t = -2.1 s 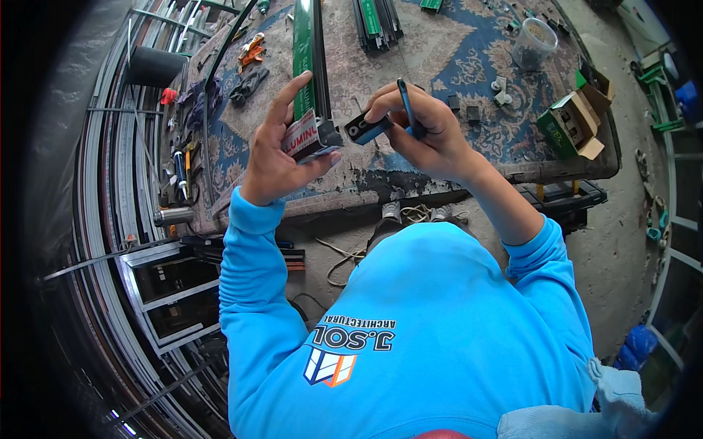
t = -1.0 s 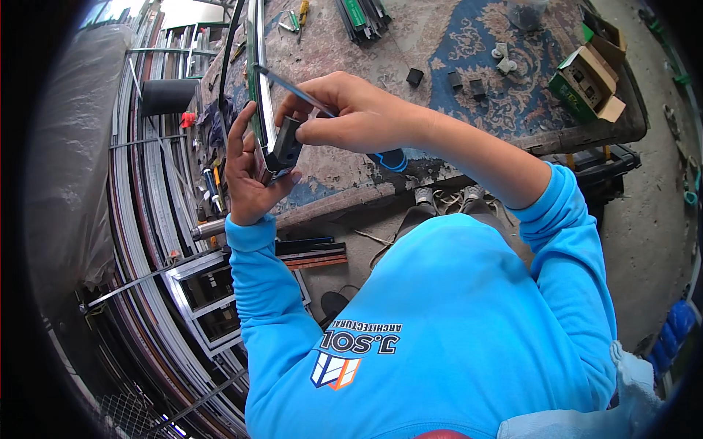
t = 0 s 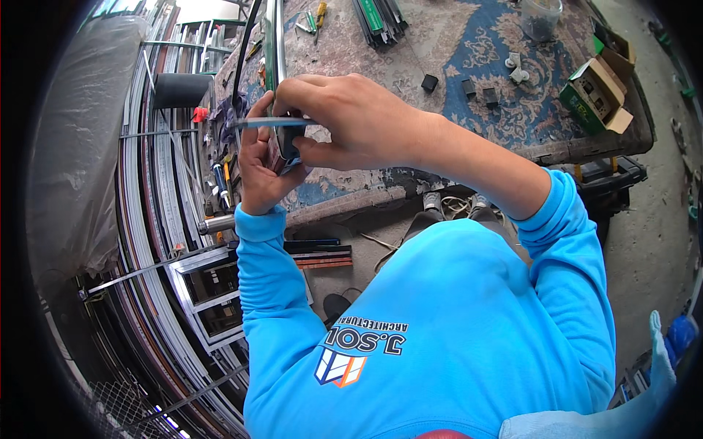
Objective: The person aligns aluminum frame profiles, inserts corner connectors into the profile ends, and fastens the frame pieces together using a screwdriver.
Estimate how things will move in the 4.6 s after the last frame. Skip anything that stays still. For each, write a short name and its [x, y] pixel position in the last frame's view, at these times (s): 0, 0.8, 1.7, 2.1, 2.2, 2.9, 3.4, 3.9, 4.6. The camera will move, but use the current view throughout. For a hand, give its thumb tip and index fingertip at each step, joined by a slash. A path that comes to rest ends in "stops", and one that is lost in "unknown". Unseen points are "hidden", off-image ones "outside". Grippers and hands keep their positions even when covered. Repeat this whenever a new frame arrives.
green aluminum frame with white labeled rail: [275, 55] [295, 59] [315, 53] [316, 47] [317, 45] [348, 46] [374, 58] [390, 68] [409, 69]
black corner connector: [290, 138] [310, 136] hidden hidden hidden hidden hidden hidden hidden
blue and black screwdriver: hidden hidden [421, 80] [416, 101] [420, 107] [408, 215] [435, 222] [441, 244] [487, 244]
left hand: [311, 163]/[270, 93] [327, 154]/[287, 86] [347, 149]/[313, 86] [341, 154]/[312, 84] [340, 158]/[313, 85] [361, 156]/[357, 86] [392, 165]/[392, 107] [408, 172]/[412, 120] [425, 161]/[422, 131]
right hand: [309, 142]/[283, 111] [336, 156]/[311, 123] [417, 32]/[422, 30] [389, 58]/[388, 56] [395, 66]/[395, 62] [387, 211]/[389, 173] [409, 208]/[410, 180] [424, 202]/[430, 179] [481, 225]/[485, 219]

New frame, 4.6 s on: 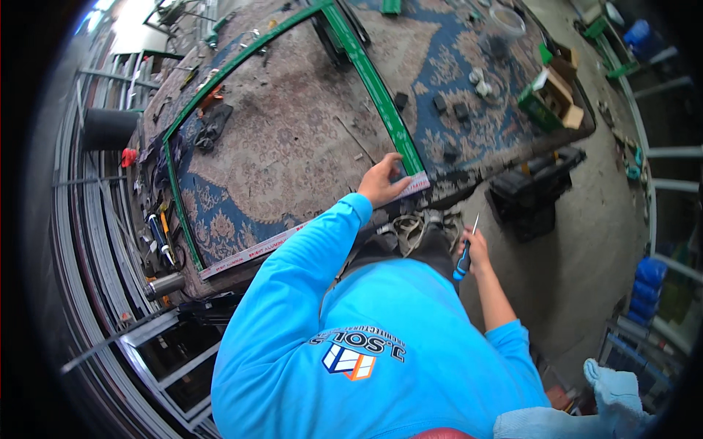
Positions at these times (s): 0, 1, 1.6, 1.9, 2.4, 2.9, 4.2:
green aluminum frame with white labeled rail: [377, 90] [378, 95] [378, 95] [378, 95] [368, 91] [363, 96] [368, 110]
blue and black screwdriver: [466, 252] [462, 215] [459, 265] [443, 269] [451, 253] [438, 243] [428, 240]
left hand: [404, 182]/[397, 153] [418, 183]/[419, 184] [412, 243]/[409, 247] [413, 234]/[410, 235] [415, 204]/[429, 161] [406, 198]/[422, 175] [397, 202]/[414, 170]
right hand: [462, 235]/[462, 229] [474, 236]/[469, 207] [476, 280]/[462, 257] [449, 291]/[447, 265] [450, 274]/[457, 249] [441, 263]/[446, 240] [430, 260]/[435, 237]

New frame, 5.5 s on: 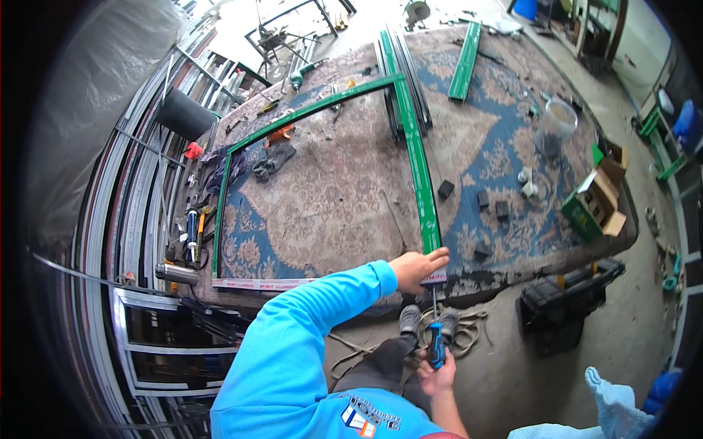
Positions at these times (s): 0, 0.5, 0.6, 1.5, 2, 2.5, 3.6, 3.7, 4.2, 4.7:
green aluminum frame with white labeled rail: [421, 176] [423, 164] [423, 164] [424, 164] [420, 166] [426, 173] [414, 167] [415, 160] [395, 130] [393, 140]
blue and black screwdriver: [436, 330] [441, 326] [443, 326] [443, 324] [440, 324] [446, 325] [430, 333] [430, 334] [415, 335] [400, 349]
left hand: [420, 288]/[447, 258] [423, 286]/[451, 255] [424, 286]/[451, 255] [425, 285]/[451, 253] [426, 286]/[432, 253] [434, 334]/[457, 334] [419, 352]/[422, 338] [417, 352]/[427, 338] [403, 359]/[405, 339] [399, 370]/[395, 357]
right hand: [450, 349]/[434, 347] [450, 347]/[437, 344] [455, 349]/[444, 344] [453, 347]/[441, 343] [448, 340]/[435, 342] [470, 275]/[467, 271] [426, 241]/[420, 238] [424, 239]/[419, 236] [396, 226]/[394, 226] [388, 236]/[386, 238]

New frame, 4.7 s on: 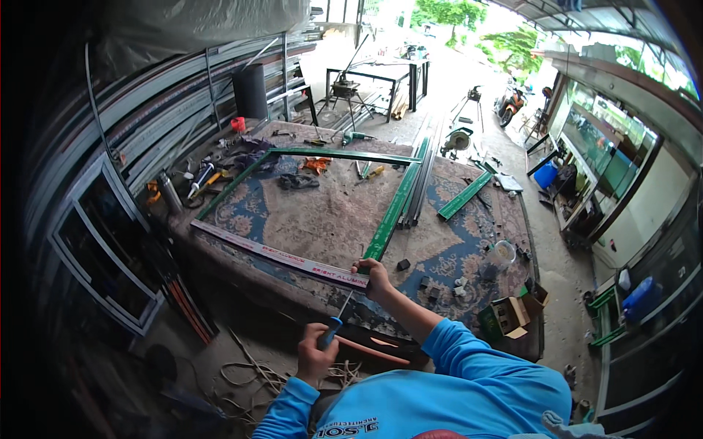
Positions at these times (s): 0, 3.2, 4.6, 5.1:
left hand: [326, 337]/[326, 330] [310, 332]/[317, 324] [318, 342]/[314, 326] [328, 344]/[316, 322]

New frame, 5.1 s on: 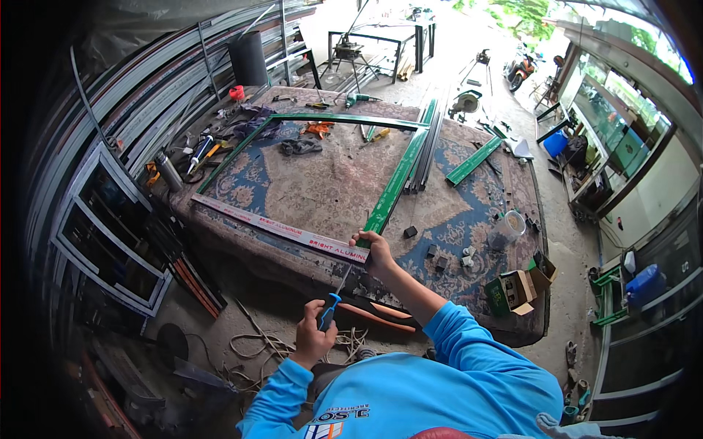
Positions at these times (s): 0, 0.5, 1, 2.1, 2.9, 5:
green aluminum frame with white labeled rail: [395, 183] [403, 187] [403, 190] [436, 192] [436, 192] [398, 193]
blue and black screwdriver: [332, 301] [346, 304] [350, 302] [353, 312] [356, 313] [342, 297]
left hand: [333, 321]/[320, 299] [346, 316]/[337, 300] [347, 314]/[339, 301] [356, 325]/[348, 314] [355, 325]/[349, 316] [344, 314]/[335, 298]
right hand: [362, 232]/[359, 233] [370, 237]/[368, 236] [375, 235]/[371, 236] [471, 361]/[448, 369] [466, 385]/[458, 410] [368, 232]/[364, 233]

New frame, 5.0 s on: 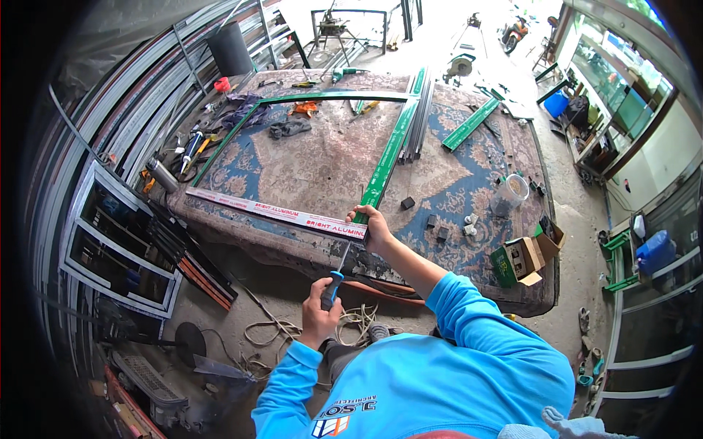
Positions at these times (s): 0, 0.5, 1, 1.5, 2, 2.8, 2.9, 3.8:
green aluminum frame with white labeled rail: [386, 162] [388, 159] [393, 162] [390, 169] [393, 167] [397, 169] stops
blue and black screwdriver: [336, 278] [335, 272] [346, 280] [343, 284] [341, 286] [345, 287] [344, 290] [349, 291]
left hand: [339, 296]/[328, 279] [330, 292]/[326, 277] [338, 296]/[337, 282] [344, 304]/[340, 289] [344, 306]/[335, 291] [346, 308]/[337, 287] [345, 309]/[336, 289] [330, 301]/[349, 293]
right hand: [359, 206]/[355, 209] [360, 201]/[356, 204] [368, 207]/[364, 210] [368, 213]/[364, 215] [367, 217]/[364, 216] [371, 220]/[368, 220] stops

